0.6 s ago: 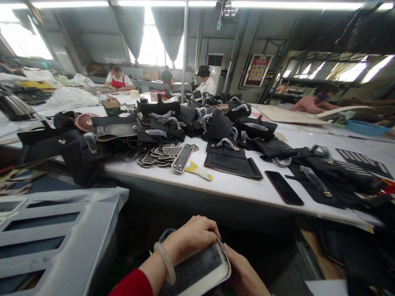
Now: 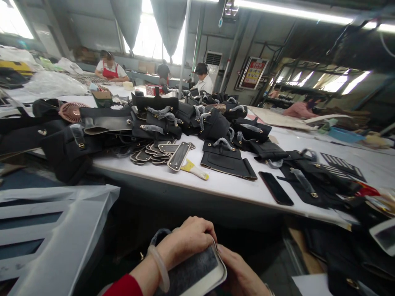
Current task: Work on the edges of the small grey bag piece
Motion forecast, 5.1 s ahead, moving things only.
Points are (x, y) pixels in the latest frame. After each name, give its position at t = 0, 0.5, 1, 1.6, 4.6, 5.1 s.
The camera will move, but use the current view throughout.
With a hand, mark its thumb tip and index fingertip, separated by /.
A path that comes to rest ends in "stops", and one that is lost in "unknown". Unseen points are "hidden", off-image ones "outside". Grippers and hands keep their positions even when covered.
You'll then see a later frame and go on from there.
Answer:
grey bag piece with cream edging: (193, 271) (194, 274) (190, 276) (183, 280) (176, 273) (175, 277)
left hand: (209, 243)/(216, 246) (209, 245)/(217, 248) (207, 245)/(215, 249) (203, 250)/(212, 238) (195, 259)/(202, 243) (197, 262)/(202, 245)
right hand: (216, 246)/(210, 257) (214, 249)/(208, 260) (205, 249)/(209, 267) (211, 248)/(203, 247) unknown

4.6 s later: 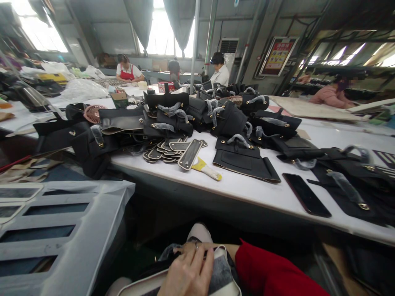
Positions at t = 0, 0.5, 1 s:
grey bag piece with cream edging: (184, 280) (183, 283) (181, 288)
left hand: (204, 267)/(212, 250) (206, 270)/(212, 252) (212, 278)/(212, 254)

